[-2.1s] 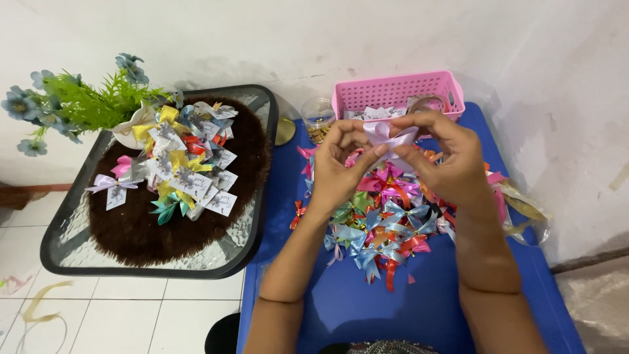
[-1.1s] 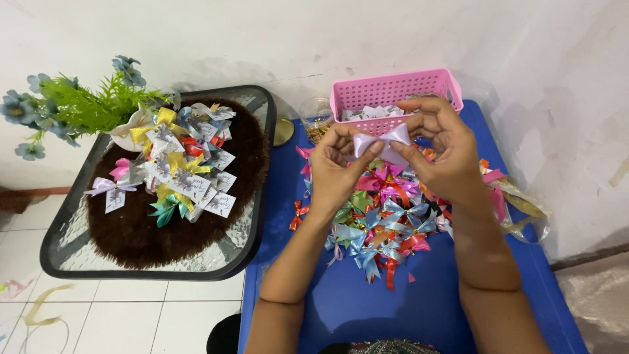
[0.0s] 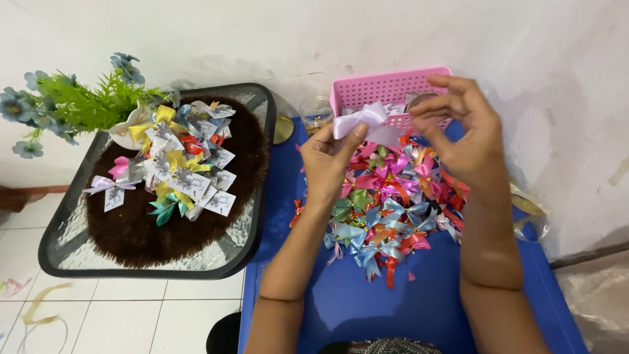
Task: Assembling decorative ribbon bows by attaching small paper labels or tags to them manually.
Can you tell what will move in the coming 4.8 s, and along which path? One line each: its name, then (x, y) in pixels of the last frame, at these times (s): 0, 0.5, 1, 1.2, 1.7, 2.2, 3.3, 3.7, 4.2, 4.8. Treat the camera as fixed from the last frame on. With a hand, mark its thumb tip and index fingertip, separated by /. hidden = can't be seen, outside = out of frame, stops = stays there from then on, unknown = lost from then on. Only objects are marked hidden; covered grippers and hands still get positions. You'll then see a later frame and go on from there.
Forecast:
lavender satin ribbon bow: (362, 121) (378, 128) (315, 113) (322, 114) (324, 113) (323, 114) (351, 124) (374, 142) (365, 154) (373, 155)
left hand: (368, 126)/(359, 119) (385, 137)/(375, 129) (324, 122)/(312, 113) (333, 121)/(320, 111) (332, 121)/(319, 111) (330, 122)/(320, 112) (350, 128)/(347, 125) (367, 144)/(368, 139) (377, 153)/(371, 150) (384, 156)/(381, 151)
right hand: (412, 122)/(431, 74) (390, 130)/(405, 87) (365, 113)/(364, 105) (337, 109)/(324, 105) (312, 105)/(307, 102) (318, 105)/(319, 103) (422, 110)/(419, 110) (395, 136)/(378, 138) (383, 140)/(382, 145) (390, 141)/(392, 149)

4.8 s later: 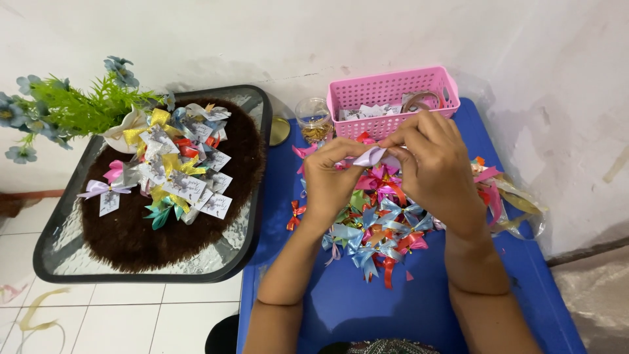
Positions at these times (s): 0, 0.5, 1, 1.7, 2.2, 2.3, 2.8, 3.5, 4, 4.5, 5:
lavender satin ribbon bow: (370, 156) (378, 149) (353, 130) (370, 140) (385, 170) (387, 171) (390, 153) (369, 135) (361, 135) (373, 152) (400, 175)
gold twist tie: hidden hidden (353, 137) (367, 143) (385, 168) (388, 170) (391, 153) (367, 139) (362, 142) (381, 157) (400, 172)
left hand: (381, 157)/(378, 152) (391, 152)/(384, 145) (351, 136)/(346, 131) (368, 151)/(361, 142) (378, 166)/(384, 163) (380, 164)/(387, 162) (380, 154)/(386, 147) (368, 141)/(367, 134) (358, 141)/(359, 137) (369, 156)/(371, 153) (395, 179)/(399, 172)
right hand: (387, 142)/(389, 150) (386, 128)/(384, 129) (371, 138)/(363, 153) (370, 146)/(380, 143) (461, 140)/(396, 161) (396, 170)/(398, 164) (395, 158)/(404, 146) (393, 126)/(417, 102) (369, 151)/(374, 138) (383, 154)/(391, 153) (401, 157)/(405, 163)

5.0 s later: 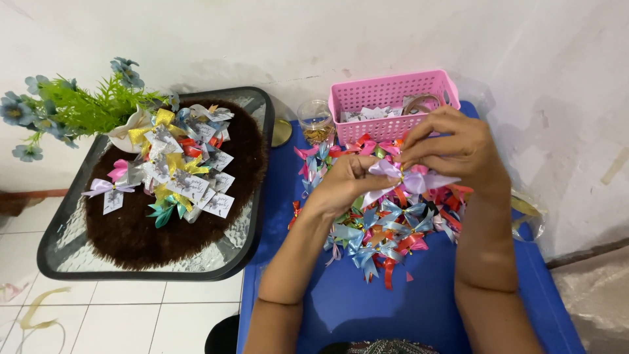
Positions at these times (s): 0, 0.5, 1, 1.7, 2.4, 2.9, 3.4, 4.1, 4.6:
lavender satin ribbon bow: (401, 177) (398, 165) (400, 173) (386, 145) (380, 150) (381, 149) (390, 195) (389, 169) (383, 171)
gold twist tie: (401, 174) (396, 164) (399, 169) (385, 149) (380, 153) (381, 150) (384, 153) (390, 157) (385, 155)
left hand: (396, 181)/(400, 175) (393, 171)/(392, 165) (394, 181)/(396, 175) (384, 154)/(381, 144) (381, 153)/(379, 145) (381, 156)/(375, 144) (380, 187)/(383, 195) (388, 166)/(386, 163) (381, 164)/(380, 165)
right hand: (402, 160)/(406, 166) (413, 136)/(409, 131) (394, 154)/(397, 161) (397, 147)/(411, 143) (388, 145)/(395, 151) (387, 145)/(392, 150) (459, 161)/(421, 165) (398, 153)/(404, 148) (391, 153)/(389, 155)

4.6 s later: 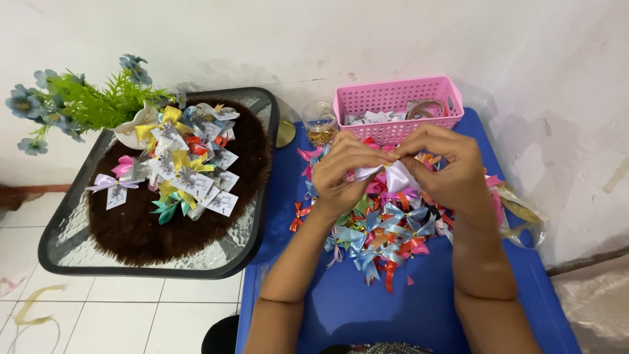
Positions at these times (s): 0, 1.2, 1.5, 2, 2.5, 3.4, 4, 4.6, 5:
lavender satin ribbon bow: (389, 173) (380, 149) (386, 148) (383, 147) (391, 151) (380, 135) (378, 135) (382, 140) (402, 167)
left hand: (388, 166)/(387, 167) (384, 153)/(382, 149) (393, 157)/(388, 152) (384, 157)/(383, 153) (391, 157)/(389, 143) (376, 141)/(375, 136) (374, 141)/(374, 139) (380, 145)/(377, 141) (399, 173)/(396, 170)
right hand: (397, 156)/(395, 158) (407, 140)/(388, 153) (400, 139)/(398, 146) (398, 139)/(412, 97) (402, 147)/(411, 101) (381, 154)/(396, 127) (384, 154)/(382, 142) (388, 151)/(391, 146) (401, 142)/(397, 154)

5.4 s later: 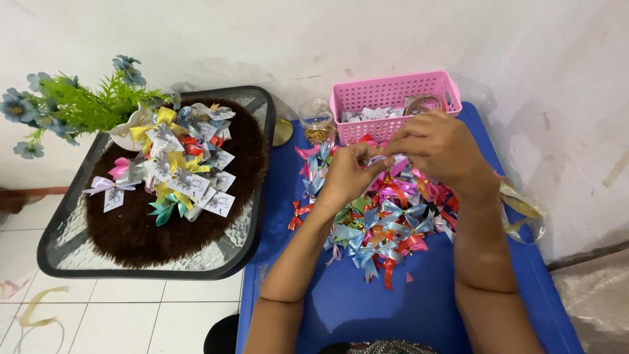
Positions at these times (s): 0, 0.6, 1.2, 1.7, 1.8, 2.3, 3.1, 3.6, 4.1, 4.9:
lavender satin ribbon bow: (387, 160) (383, 159) (386, 159) (369, 146) (364, 143) (381, 156) (376, 164) (372, 163) (368, 141) (372, 130)
gold twist tie: (392, 156) (389, 154) (393, 150) (359, 134) (353, 134) (377, 147) (383, 142) (378, 137) (365, 144) (369, 138)
left hand: (391, 168)/(386, 164) (388, 162)/(390, 153) (392, 165)/(393, 155) (374, 146)/(371, 141) (371, 143)/(365, 142) (390, 162)/(384, 150) (389, 165)/(386, 155) (388, 163)/(384, 152) (362, 146)/(357, 135) (369, 138)/(359, 126)
right hand: (395, 142)/(393, 155) (396, 159)/(398, 152) (396, 148)/(400, 146) (382, 150)/(386, 121) (378, 156)/(381, 123) (385, 142)/(389, 138) (378, 146)/(385, 148) (373, 140)/(381, 145) (385, 141)/(367, 156) (372, 140)/(386, 129)

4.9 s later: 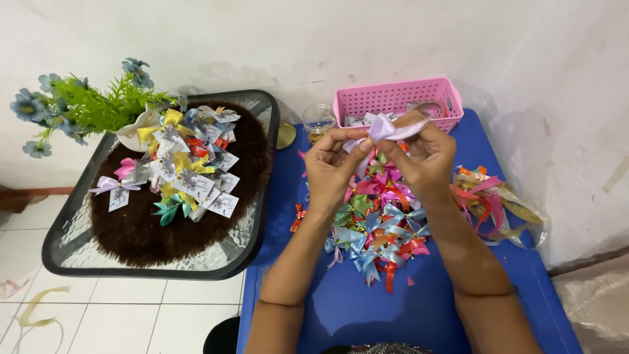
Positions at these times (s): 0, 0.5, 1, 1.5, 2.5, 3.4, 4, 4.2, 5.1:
lavender satin ribbon bow: (376, 134) (373, 124) (376, 132) (381, 144) (369, 139) (382, 145) (358, 135) (370, 132) (365, 125)
gold twist tie: (374, 142) (375, 137) (377, 132) (381, 143) (370, 137) hidden hidden hidden (364, 125)
left hand: (374, 141)/(364, 130) (383, 151)/(381, 133) (365, 140)/(365, 139) (387, 146)/(376, 137) (371, 137)/(358, 138) (391, 149)/(384, 141) (368, 132)/(361, 129) (377, 132)/(370, 130) (369, 128)/(364, 127)
right hand: (377, 143)/(390, 133) (372, 136)/(374, 133) (379, 147)/(386, 123) (386, 146)/(386, 129) (366, 144)/(372, 140) (386, 135)/(390, 131) (371, 142)/(378, 135) (371, 141)/(384, 117) (415, 91)/(416, 87)

